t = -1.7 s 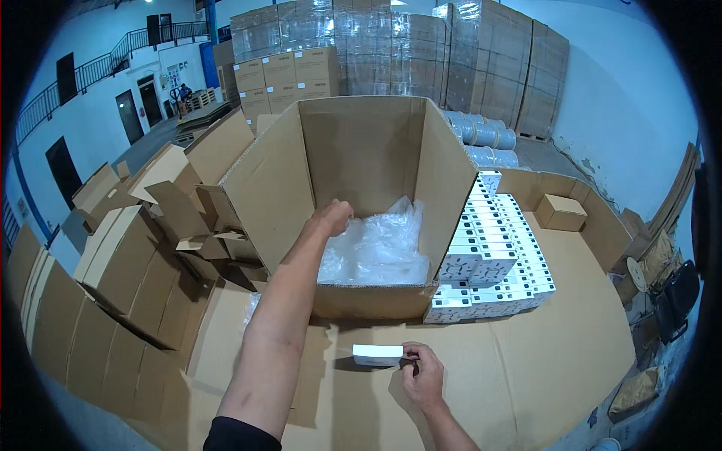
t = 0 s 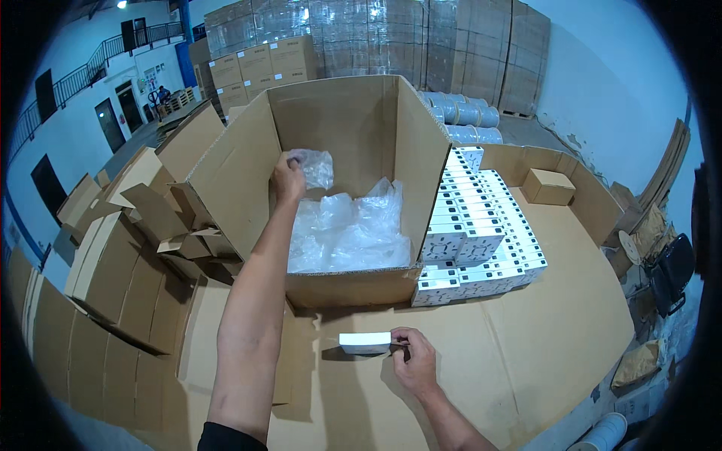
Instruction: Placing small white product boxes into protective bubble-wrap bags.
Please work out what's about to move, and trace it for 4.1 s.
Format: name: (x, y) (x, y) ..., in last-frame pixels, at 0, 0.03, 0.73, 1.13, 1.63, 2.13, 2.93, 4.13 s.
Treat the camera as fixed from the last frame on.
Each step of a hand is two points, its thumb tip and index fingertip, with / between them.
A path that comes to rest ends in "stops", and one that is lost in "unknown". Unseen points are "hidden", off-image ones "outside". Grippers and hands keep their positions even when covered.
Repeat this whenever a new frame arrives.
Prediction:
clear bubble-wrap bag: (312, 168) (311, 165) (376, 353) (371, 394) (372, 386) (367, 388) (366, 386) (362, 376)
left hand: (297, 160)/(297, 156) (294, 156)/(295, 152) (375, 350)/(347, 330) (369, 394)/(353, 371) (343, 378)/(342, 369) (356, 385)/(348, 369) (353, 382)/(346, 376) (341, 367)/(336, 376)
right hand: (402, 351)/(395, 337) (401, 351)/(395, 337) (419, 348)/(412, 346) (384, 391)/(387, 378) (402, 377)/(400, 374) (396, 378)/(396, 377) (391, 373)/(392, 373) (398, 355)/(398, 352)

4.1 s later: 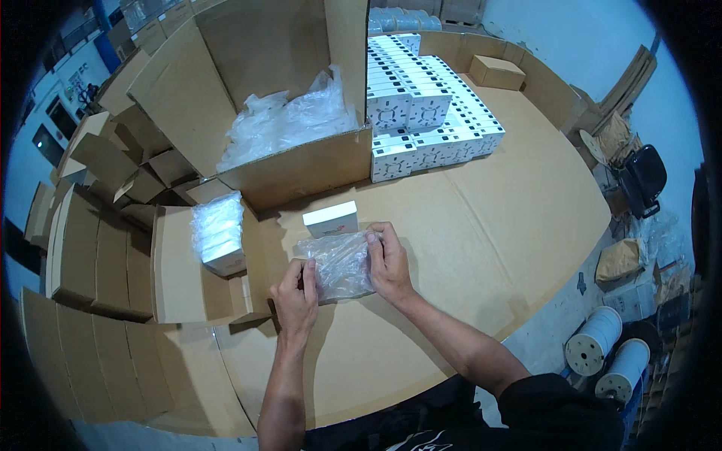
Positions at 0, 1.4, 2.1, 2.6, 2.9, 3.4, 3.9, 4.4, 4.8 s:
clear bubble-wrap bag: (338, 265) (320, 265) (354, 279) (339, 276) (337, 274) (343, 263) (350, 271) stops
left hand: (314, 260)/(313, 273) (275, 260)/(284, 267) (312, 259)/(323, 269) (296, 259)/(304, 262) (293, 258)/(306, 264) (309, 264)/(302, 260) (346, 281)/(337, 270) (347, 282)/(338, 271) (343, 277)/(329, 265)
right hand: (370, 233)/(369, 232) (358, 265)/(361, 260) (363, 246)/(364, 226) (360, 242)/(359, 251) (364, 241)/(360, 251) (373, 235)/(373, 247) (376, 228)/(366, 225) (366, 255)/(366, 235) (367, 261)/(368, 255)

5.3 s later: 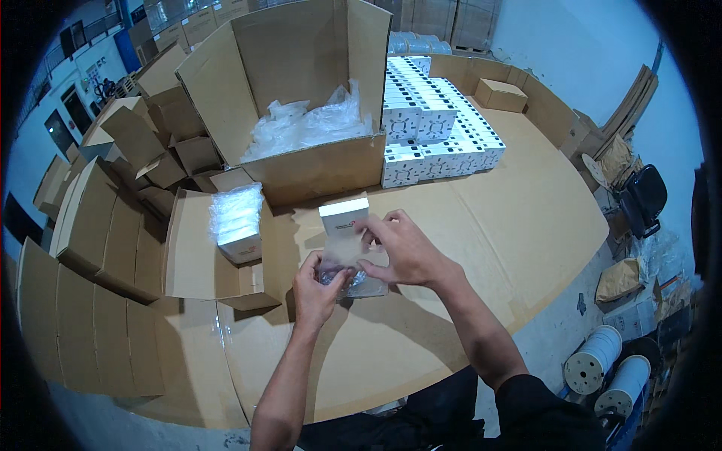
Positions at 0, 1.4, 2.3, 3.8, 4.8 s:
small white product box: (344, 216) (344, 216) (344, 216) (355, 183) (342, 224)
right hand: (365, 258)/(366, 246) (374, 216)/(372, 196) (349, 224)/(341, 224) (380, 198)/(389, 194) (367, 216)/(375, 207)

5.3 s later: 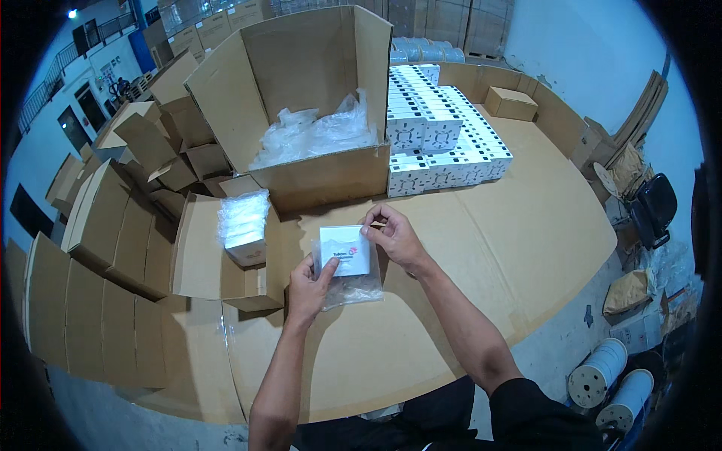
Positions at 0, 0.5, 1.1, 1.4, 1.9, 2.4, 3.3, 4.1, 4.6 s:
small white product box: (344, 250) (346, 236) (351, 245) stops
clear bubble-wrap bag: (349, 268) (348, 248) (351, 242) (349, 239) (349, 244) stops
left hand: (340, 260)/(337, 254) (334, 234)/(336, 233) (323, 225)/(337, 220) (322, 223)/(333, 215) (340, 240)/(339, 230) (328, 235)/(324, 242) (325, 234)/(313, 231) (336, 243)/(346, 232) (345, 242)/(341, 229)
right hand: (361, 230)/(366, 224) (362, 222)/(355, 220) (374, 214)/(358, 211) (373, 214)/(358, 205) (361, 238)/(355, 226) (367, 229)/(374, 233) (369, 241)/(360, 224) (362, 242)/(356, 228) (368, 241)/(362, 228)

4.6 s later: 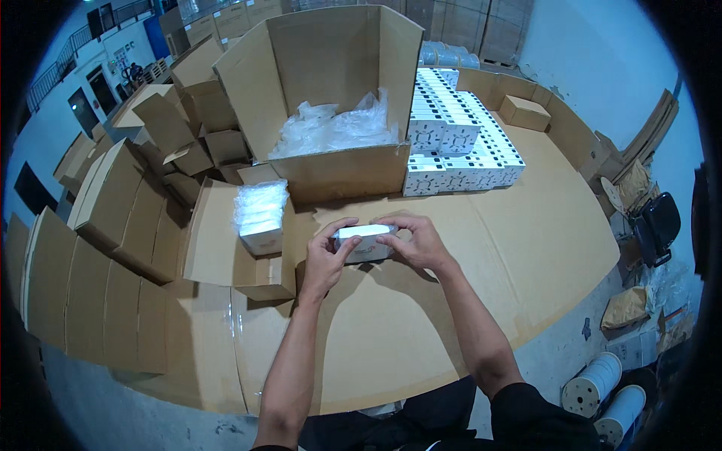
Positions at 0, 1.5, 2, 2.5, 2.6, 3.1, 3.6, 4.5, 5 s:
small white product box: (365, 242) (255, 235) (257, 242) stops
clear bubble-wrap bag: (365, 242) (253, 236) (255, 241) stops
small white product box: (447, 78) (447, 78) (447, 78) (447, 78) (447, 78) (447, 78) (447, 80) (455, 85) (501, 119)
left hand: (359, 237)/(356, 224) (353, 356)/(328, 324) (354, 356)/(330, 324) (354, 354)/(330, 319) (360, 344)/(338, 307) (359, 288)/(355, 261) (359, 284)/(359, 261) (360, 285)/(359, 259) (359, 273)/(358, 250)
right hand: (382, 237)/(377, 224) (280, 225)/(272, 209) (279, 238)/(268, 227) (271, 248)/(264, 226) (298, 244)/(290, 220) (476, 104)/(473, 99) (453, 89)/(450, 71) (460, 90)/(461, 80) (505, 125)/(507, 112)

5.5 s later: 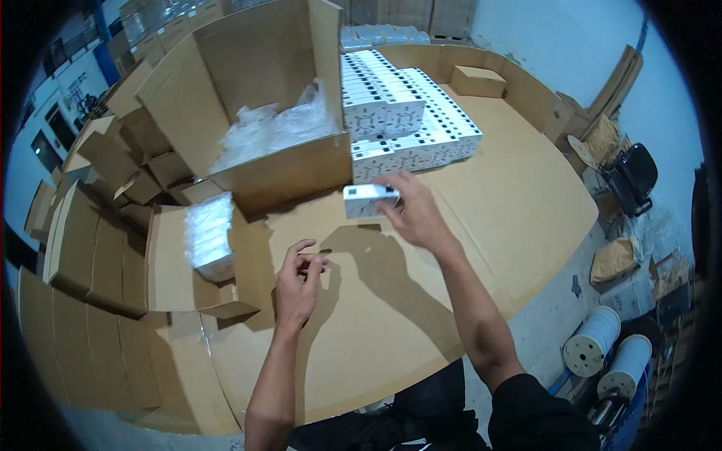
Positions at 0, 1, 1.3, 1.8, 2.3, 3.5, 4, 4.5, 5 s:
small white product box: (370, 201) (316, 220) stops
clear bubble-wrap bag: hidden hidden hidden hidden hidden (308, 262) (316, 263) (325, 270) (346, 267)
left hand: (317, 258)/(313, 244) (305, 239)/(289, 216) (307, 243)/(295, 223) (273, 195)/(269, 184) (235, 170)/(227, 160) (295, 257)/(287, 260) (288, 256)/(292, 263) (286, 257)/(283, 261) (335, 290)/(329, 273)
right hand: (382, 205)/(377, 185) (342, 229)/(344, 205) (346, 231)/(344, 207) (365, 229)/(358, 207) (365, 232)/(355, 218) (349, 239)/(346, 239) (342, 260)/(342, 261) (369, 250)/(365, 257) (359, 226)/(356, 234)

